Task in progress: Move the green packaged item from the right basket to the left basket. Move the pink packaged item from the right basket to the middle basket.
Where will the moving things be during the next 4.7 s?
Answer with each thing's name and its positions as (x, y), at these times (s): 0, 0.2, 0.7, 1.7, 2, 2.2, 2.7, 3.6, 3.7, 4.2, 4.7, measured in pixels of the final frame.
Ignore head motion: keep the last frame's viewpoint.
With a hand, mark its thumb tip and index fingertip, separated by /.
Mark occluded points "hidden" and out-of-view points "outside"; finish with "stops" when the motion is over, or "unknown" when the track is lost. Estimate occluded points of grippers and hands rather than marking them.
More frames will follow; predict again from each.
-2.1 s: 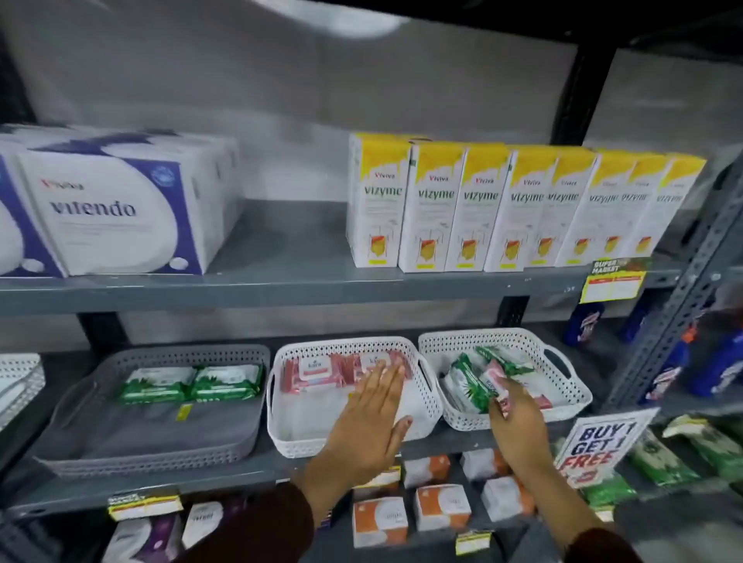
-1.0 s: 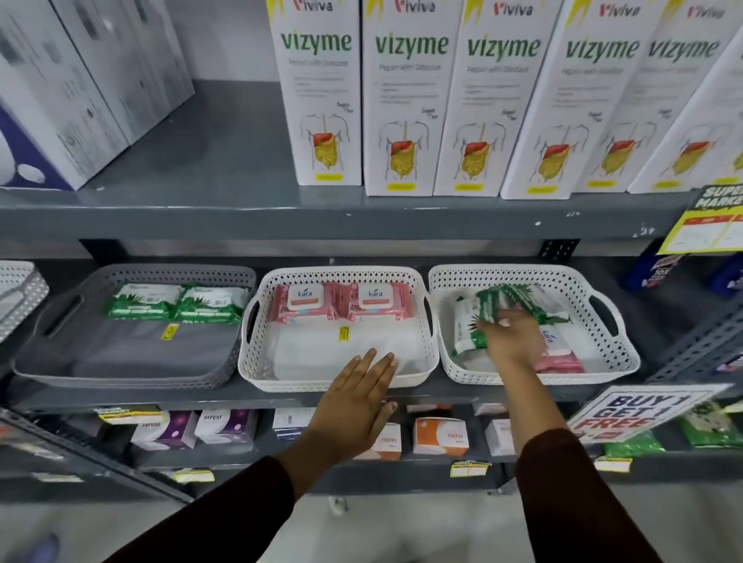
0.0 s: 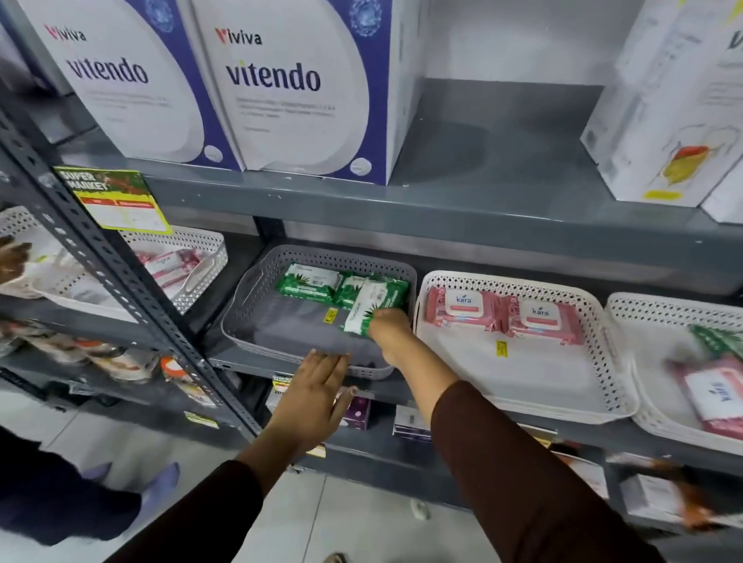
green wipes pack: (369, 306) (368, 321) stops
green wipes pack: (720, 341) (720, 341) (720, 341) (720, 341) (720, 341) (720, 341) (720, 341) (720, 341) (720, 341) (720, 341) (719, 358)
pink Kara wipes pack: (711, 391) (711, 391) (708, 382) (547, 329) (535, 337) (541, 339) (559, 345) stops
pink Kara wipes pack: (726, 426) (726, 426) (726, 426) (726, 426) (726, 426) (726, 426) (734, 391) (488, 327) (483, 336) (498, 338) (498, 338)
left hand: (351, 387)/(344, 357) (367, 396)/(353, 356) (530, 436)/(516, 388) (532, 438)/(516, 384) (530, 439)/(514, 384) (541, 437)/(513, 386) (642, 449)/(613, 395) (504, 406)/(486, 373) (506, 406)/(485, 374) (559, 418)/(532, 387) (570, 423)/(541, 382)
right hand: (372, 330)/(368, 322) (383, 339)/(378, 322) (689, 382)/(705, 359) (566, 348)/(591, 314) (555, 350)/(561, 326) (558, 357)/(563, 328) outside (507, 360)/(497, 330) (506, 355)/(486, 332) (680, 347)/(685, 331) (710, 379)/outside

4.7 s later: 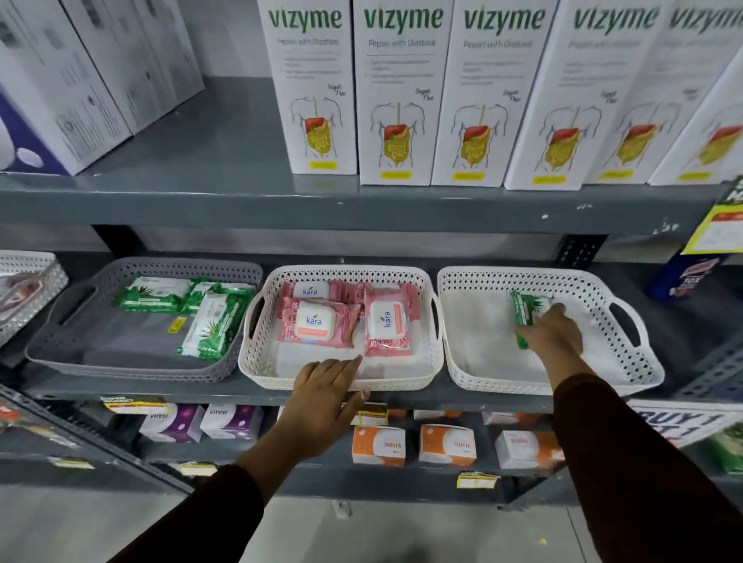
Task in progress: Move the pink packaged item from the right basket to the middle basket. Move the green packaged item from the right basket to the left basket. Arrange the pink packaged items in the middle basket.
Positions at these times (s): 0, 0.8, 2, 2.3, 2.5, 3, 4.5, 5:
green wipes pack: (533, 313) (214, 294) (144, 326) stops
pink Kara wipes pack: (388, 322) (388, 322) (376, 322) (376, 320) (374, 325) (382, 332) (382, 341) (376, 329)
pink Kara wipes pack: (317, 322) (317, 322) (311, 323) (319, 322) (315, 330) (302, 332) stops
left hand: (365, 390)/(358, 357) (146, 370)/(149, 349) (306, 339)/(315, 301) (312, 342)/(324, 302) (309, 341)/(318, 306) (287, 316)/(295, 324) (349, 306)/(369, 315) (349, 295)/(366, 307)
right hand: (519, 333)/(553, 321) (227, 327)/(225, 302) (379, 349)/(370, 301) (384, 340)/(367, 300) (381, 341)/(366, 305) (325, 345)/(324, 314) (391, 340)/(392, 336) (382, 339)/(396, 311)

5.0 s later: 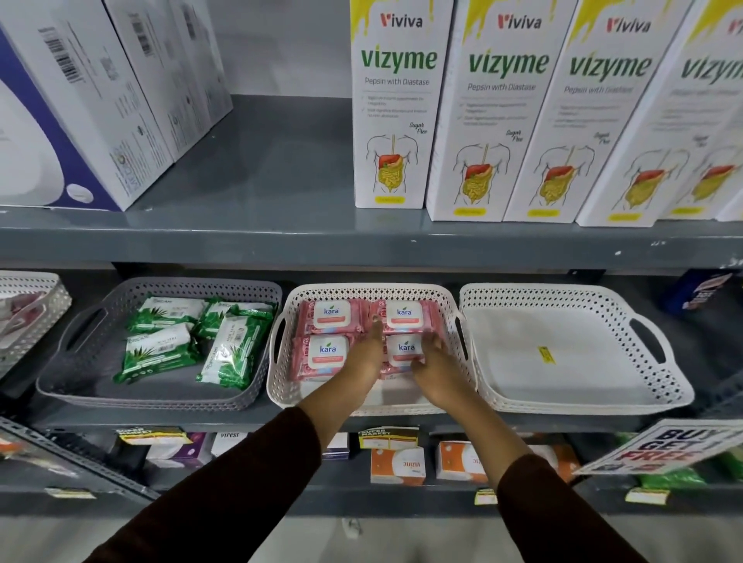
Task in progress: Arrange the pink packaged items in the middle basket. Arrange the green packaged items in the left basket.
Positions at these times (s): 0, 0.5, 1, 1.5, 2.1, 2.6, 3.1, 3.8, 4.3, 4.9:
green wipes pack: (232, 349) (232, 349) (228, 347) (220, 355) (203, 354) (207, 351) (207, 351) (210, 351) (217, 350) (222, 354)
pink Kara wipes pack: (326, 354) (335, 354) (352, 356) stops
left hand: (381, 318)/(395, 328) (323, 373)/(337, 337) (164, 343)/(184, 360) (159, 318)/(198, 342) (126, 319)/(147, 331) (72, 319)/(124, 336) (110, 367)/(126, 342) (137, 355)/(155, 332) (144, 352)/(162, 328) (250, 345)/(268, 340)
right hand: (412, 361)/(423, 331) (411, 370)/(382, 336) (262, 327)/(239, 314) (237, 345)/(239, 331) (223, 355)/(228, 337) (168, 347)/(165, 328) (159, 367)/(148, 334) (213, 366)/(202, 331) (207, 362)/(201, 334) (351, 350)/(348, 338)

